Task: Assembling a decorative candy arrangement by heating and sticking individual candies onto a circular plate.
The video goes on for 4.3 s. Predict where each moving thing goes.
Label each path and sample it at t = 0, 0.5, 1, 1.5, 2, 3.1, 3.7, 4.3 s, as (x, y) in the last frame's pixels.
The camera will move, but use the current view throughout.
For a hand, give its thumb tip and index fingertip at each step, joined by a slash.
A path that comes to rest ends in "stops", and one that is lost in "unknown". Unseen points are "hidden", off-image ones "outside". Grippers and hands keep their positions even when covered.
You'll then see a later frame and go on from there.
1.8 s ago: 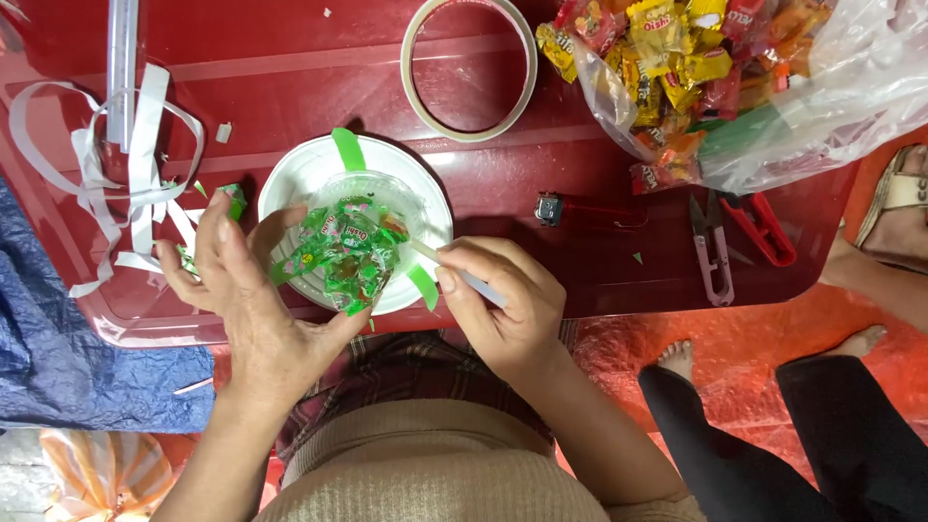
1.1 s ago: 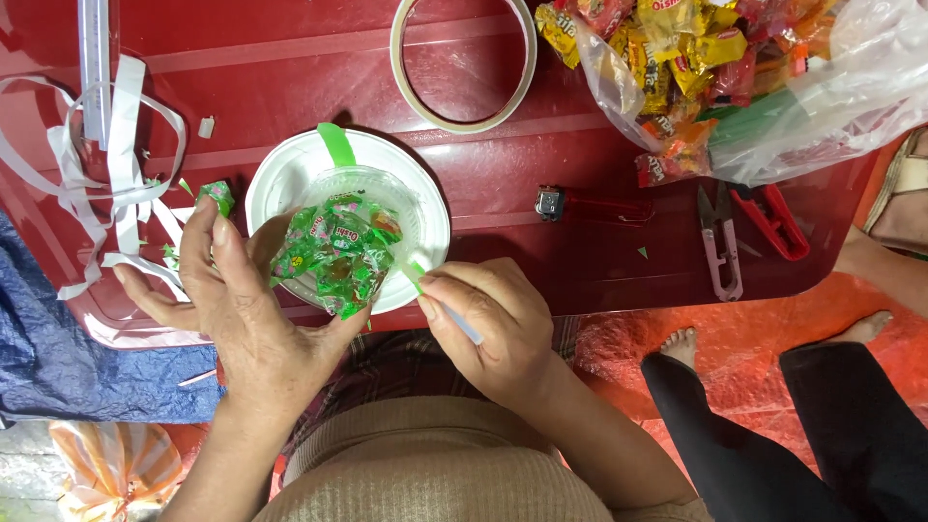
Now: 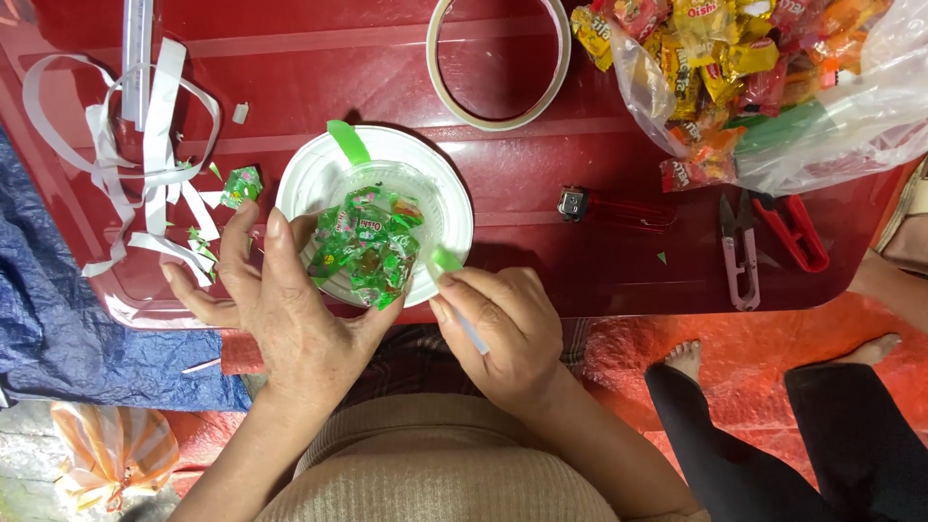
white plate with green candy arrangement: (374, 218) (364, 223) (363, 238) (384, 240) (367, 219) (383, 214) stops
short translucent glue stick: (463, 316) (475, 273) (507, 236) (524, 232) (513, 263) (520, 216) stops
green wrapped candy: (242, 186) (242, 186) (242, 186) (242, 188) (242, 190) (450, 340) (462, 249) (448, 241)
left hand: (409, 274)/(277, 218) (391, 288)/(258, 219) (383, 331)/(227, 232) (207, 279)/(165, 198) (239, 201)/(207, 183) (429, 370)/(409, 356) (355, 300)/(263, 181) (366, 287)/(327, 177)
right hand: (436, 299)/(444, 281) (454, 268)/(452, 254) (471, 237)/(468, 241) (489, 231)/(476, 247) (482, 274)/(467, 257) (454, 348)/(458, 320) (467, 266)/(476, 266) (453, 256)/(469, 266)

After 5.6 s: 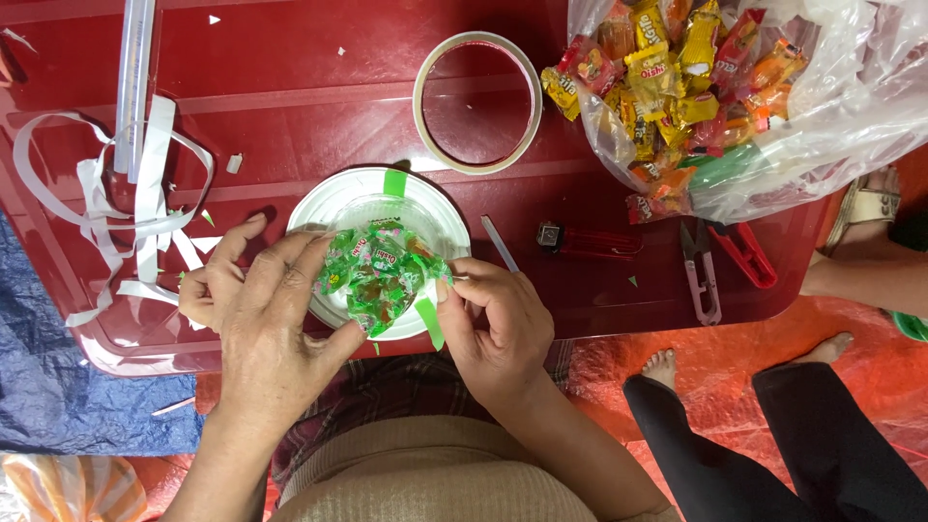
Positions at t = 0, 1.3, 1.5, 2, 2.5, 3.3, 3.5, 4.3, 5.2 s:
left hand: (360, 306)/(336, 240) (366, 304)/(336, 235) (361, 303)/(335, 235) (368, 301)/(335, 239) (370, 304)/(334, 239) (369, 341)/(330, 240) (360, 322)/(318, 237) (367, 335)/(308, 238) (355, 345)/(255, 234)
right hand: (446, 283)/(461, 294) (449, 291)/(462, 273) (448, 293)/(458, 279) (438, 296)/(447, 275) (443, 289)/(446, 273) (433, 286)/(444, 274) (436, 290)/(442, 266) (430, 296)/(446, 269) (469, 331)/(485, 276)

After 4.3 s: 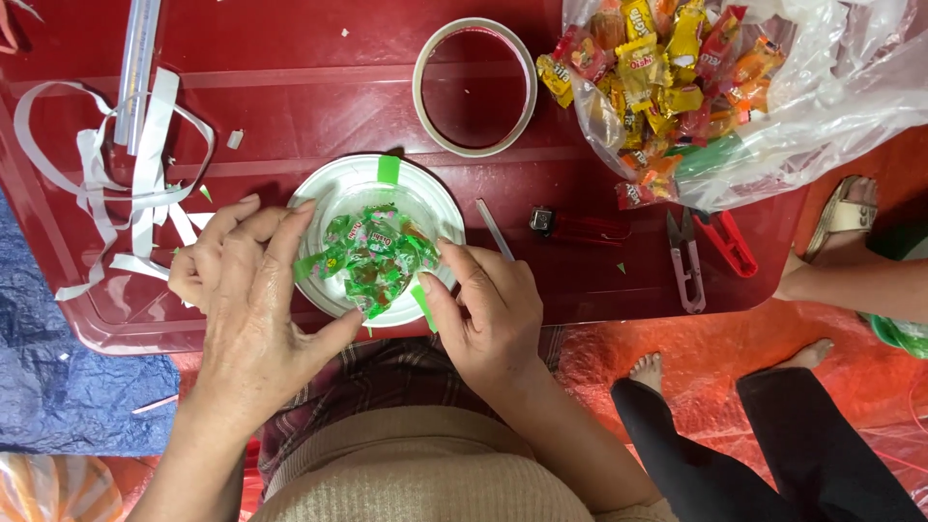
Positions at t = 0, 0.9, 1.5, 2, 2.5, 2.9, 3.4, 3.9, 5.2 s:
clear plastic bag of candies: (737, 90) (737, 90) (737, 90) (737, 90) (737, 90) (737, 90) (779, 36) (788, 49) (740, 2)
left hand: (364, 310)/(310, 208) (352, 320)/(258, 202) (313, 357)/(281, 266) (337, 308)/(301, 260) (310, 310)/(263, 276) (466, 351)/(458, 313) (720, 138)/(742, 117) outside outside
right hand: (427, 272)/(444, 244) (465, 307)/(481, 254) (490, 273)/(486, 229) (429, 316)/(436, 295) (739, 214)/(742, 226) (726, 199)/(736, 146) (781, 235)/(785, 234) (816, 242)/(830, 233) outside

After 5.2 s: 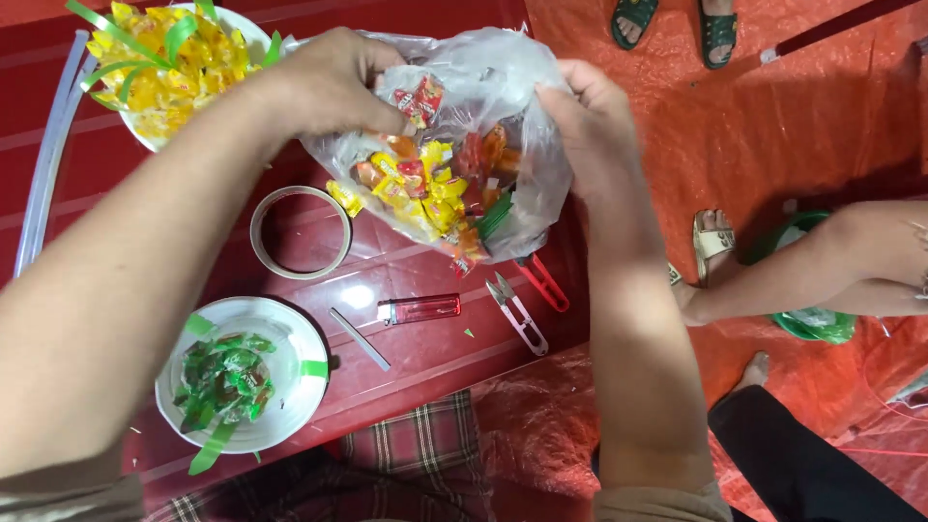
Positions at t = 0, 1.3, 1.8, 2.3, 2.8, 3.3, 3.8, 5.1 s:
short translucent glue stick: (360, 338) (360, 338) (360, 338) (360, 338) (360, 338) (360, 338) (360, 338) (310, 480)
yellow wrapped candy: (344, 197) (339, 196) (355, 198) (420, 278) (296, 494) outside (172, 483) (279, 495)
clear plastic bag of candies: (450, 145) (482, 141) (468, 134) (450, 180) stops
left hand: (400, 131)/(416, 111) (407, 23)/(391, 10) (335, 62)/(318, 76) (258, 280)/(331, 246) outside outside (162, 517)/(163, 484) (306, 514)/(318, 487)
right hand: (539, 91)/(526, 80) (350, 223)/(349, 214) (345, 208)/(359, 197) (399, 311)/(400, 296) outside (297, 430)/(295, 369) (346, 351)/(348, 337) (334, 521)/(331, 503)

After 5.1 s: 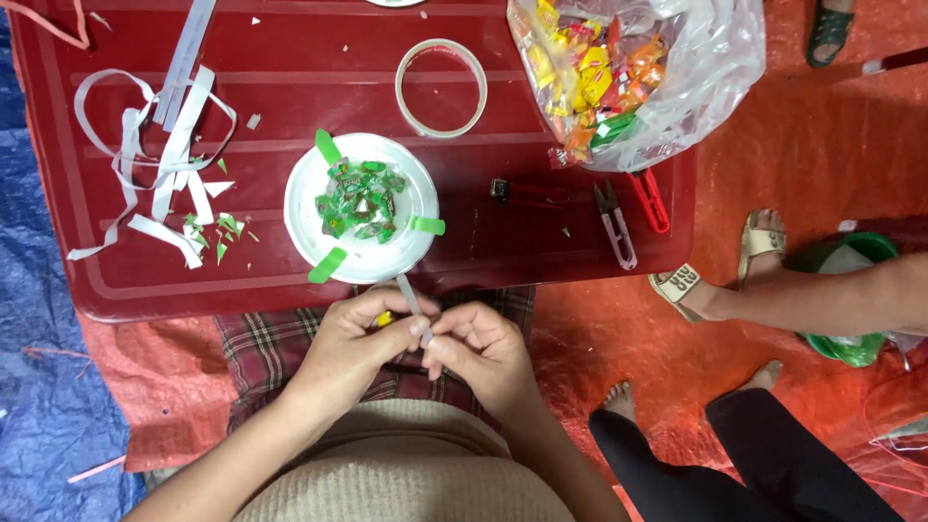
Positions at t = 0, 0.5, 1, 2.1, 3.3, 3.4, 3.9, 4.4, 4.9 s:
short translucent glue stick: (415, 310) (480, 200) (476, 208) stops
yellow wrapped candy: (383, 318) (401, 311) (290, 317) (266, 292) (283, 302) (278, 306) (284, 338) stops
left hand: (423, 327)/(435, 308) (420, 340)/(425, 279) (304, 331)/(311, 270) (239, 323)/(231, 270) (255, 318)/(255, 291) (256, 317)/(252, 295) (261, 328)/(269, 314) (267, 331)/(265, 326) (301, 343)/(292, 308)
right hand: (437, 345)/(436, 331) (485, 231)/(493, 226) (310, 345)/(299, 317) (286, 303)/(290, 284) (297, 313)/(302, 282) (295, 322)/(293, 290) (306, 316)/(305, 316) (292, 323)/(289, 318) (281, 325)/(284, 323)

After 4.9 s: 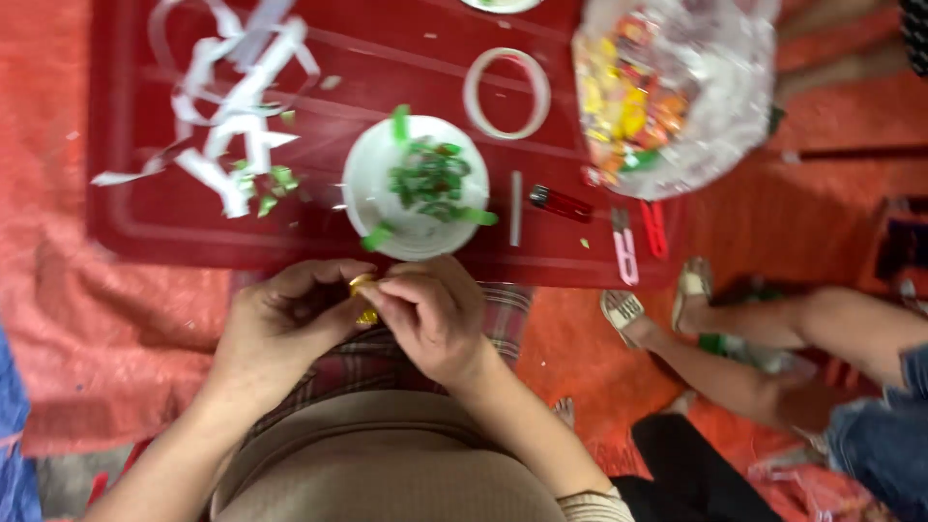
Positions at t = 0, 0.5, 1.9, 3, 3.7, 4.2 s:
short translucent glue stick: (516, 207) (516, 207) (527, 258) (498, 249) stops
yellow wrapped candy: (364, 300) (429, 307) (495, 268) (471, 250) (474, 251) (478, 253)
red lighter: (561, 203) (561, 203) (600, 253) (555, 259) stops
left hand: (373, 304)/(367, 270) (427, 311)/(443, 293) (525, 277)/(530, 267) (499, 245)/(505, 233) (501, 250)/(508, 235) (505, 251)/(512, 236)
right hand: (368, 282)/(376, 279) (563, 222)/(583, 190) (550, 255)/(572, 254) (558, 237)/(535, 277) (555, 243)/(532, 276) (553, 243)/(526, 271)

